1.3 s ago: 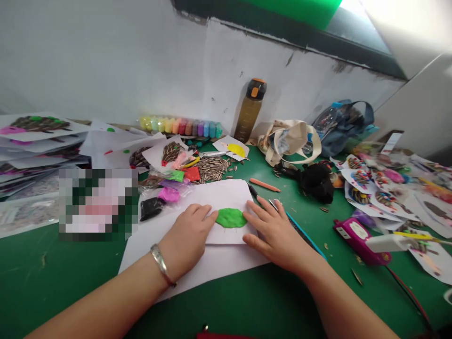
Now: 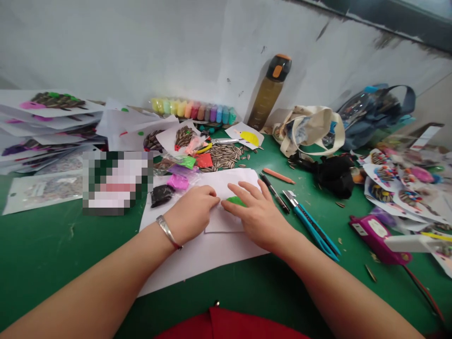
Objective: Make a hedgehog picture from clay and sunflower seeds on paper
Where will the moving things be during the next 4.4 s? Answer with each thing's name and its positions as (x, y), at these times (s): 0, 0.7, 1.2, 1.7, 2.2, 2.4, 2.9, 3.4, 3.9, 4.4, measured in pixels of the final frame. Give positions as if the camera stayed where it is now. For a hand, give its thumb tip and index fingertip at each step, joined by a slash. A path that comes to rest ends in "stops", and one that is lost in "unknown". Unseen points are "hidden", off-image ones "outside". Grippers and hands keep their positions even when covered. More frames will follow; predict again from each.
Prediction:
left hand: (208, 205)/(217, 209) (207, 204)/(220, 207) (207, 204)/(220, 206) (206, 203)/(220, 206) (205, 203)/(219, 205) (206, 203)/(220, 204) (210, 193)/(220, 188) (188, 174)/(187, 165) (175, 170)/(180, 169) (159, 156)/(168, 158)
right hand: (244, 212)/(224, 205) (252, 211)/(229, 208) (257, 213)/(232, 212) (259, 213)/(234, 213) (272, 208)/(247, 209) (271, 208)/(245, 209) (259, 208)/(236, 200) (253, 209)/(237, 206) (252, 210)/(236, 208) (204, 139)/(199, 144)

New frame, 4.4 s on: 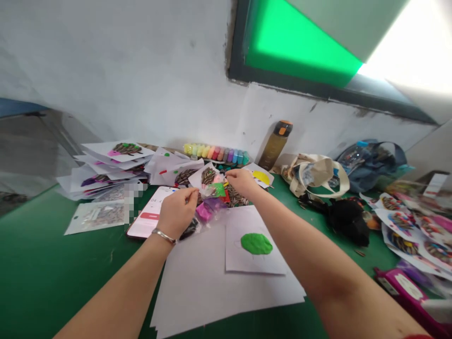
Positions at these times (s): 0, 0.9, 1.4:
small plastic bag of pale pink clay: (220, 178) (238, 202) (250, 226)
left hand: (196, 192)/(200, 193) (234, 205)/(231, 200) (247, 221)/(243, 229)
right hand: (229, 177)/(224, 181) (249, 197)/(248, 198) (259, 227)/(258, 231)

